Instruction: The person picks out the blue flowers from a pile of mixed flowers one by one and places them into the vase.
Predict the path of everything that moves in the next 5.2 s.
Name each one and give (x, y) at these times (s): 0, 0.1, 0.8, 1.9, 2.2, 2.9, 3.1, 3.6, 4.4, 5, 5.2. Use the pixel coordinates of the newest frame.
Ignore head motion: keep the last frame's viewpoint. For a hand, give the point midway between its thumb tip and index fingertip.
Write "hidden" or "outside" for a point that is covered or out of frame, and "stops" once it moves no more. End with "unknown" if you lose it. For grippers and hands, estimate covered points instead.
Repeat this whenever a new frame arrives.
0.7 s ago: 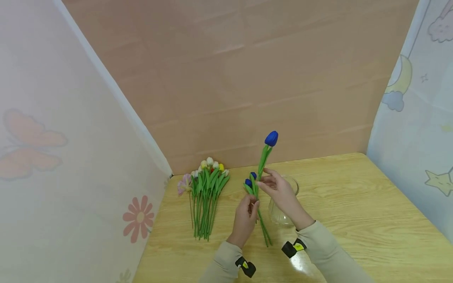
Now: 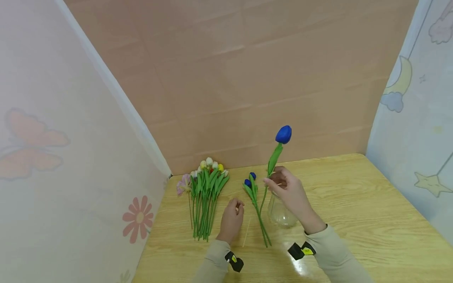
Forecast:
blue tulip: (271, 169) (277, 166) (305, 158) (291, 177) stops
blue tulip: (257, 204) (257, 204) (257, 204) (257, 204) (257, 204) (256, 203) (256, 204) (248, 184) (250, 175) (256, 178) (259, 179)
left hand: (248, 208) (246, 213) (246, 217) (247, 219) (255, 223) (265, 224) (262, 222) (252, 204) (255, 207) (259, 209) (254, 207)
right hand: (271, 178) (277, 174) (306, 160) (301, 194) (295, 206) (294, 208) (294, 208) (293, 209) (309, 188) (254, 188) (257, 188)

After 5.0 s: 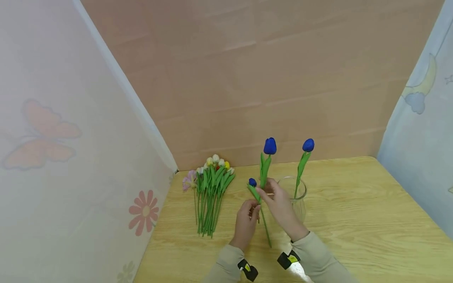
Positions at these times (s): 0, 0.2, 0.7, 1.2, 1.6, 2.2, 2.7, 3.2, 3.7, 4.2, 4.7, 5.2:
blue tulip: (264, 177) (267, 178) (323, 155) (314, 166) (301, 177) stops
blue tulip: (261, 208) (261, 208) (261, 208) (261, 208) (261, 208) (261, 208) (261, 208) (259, 211) (256, 196) (255, 175) (258, 177) (264, 179)
left hand: (265, 208) (260, 206) (252, 211) (252, 213) (253, 212) (255, 214) (266, 222) (267, 226) (263, 210) (262, 198) (264, 199) (268, 202)
right hand: (261, 187) (264, 187) (316, 160) (316, 166) (308, 181) (309, 195) (301, 207) (301, 207) (300, 207) (300, 207) (310, 189) (264, 185)

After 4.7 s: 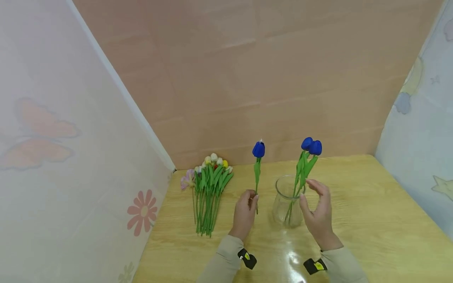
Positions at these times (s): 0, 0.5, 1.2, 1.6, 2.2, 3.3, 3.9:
blue tulip: (257, 176) (263, 178) (319, 156) (323, 162) (290, 183) (285, 183) (282, 181)
left hand: (263, 199) (267, 201) (256, 207) (258, 209) (259, 211) (257, 212) (256, 216)
right hand: (309, 188) (263, 185) (311, 162) (322, 164) (294, 182) (310, 196) (293, 201)

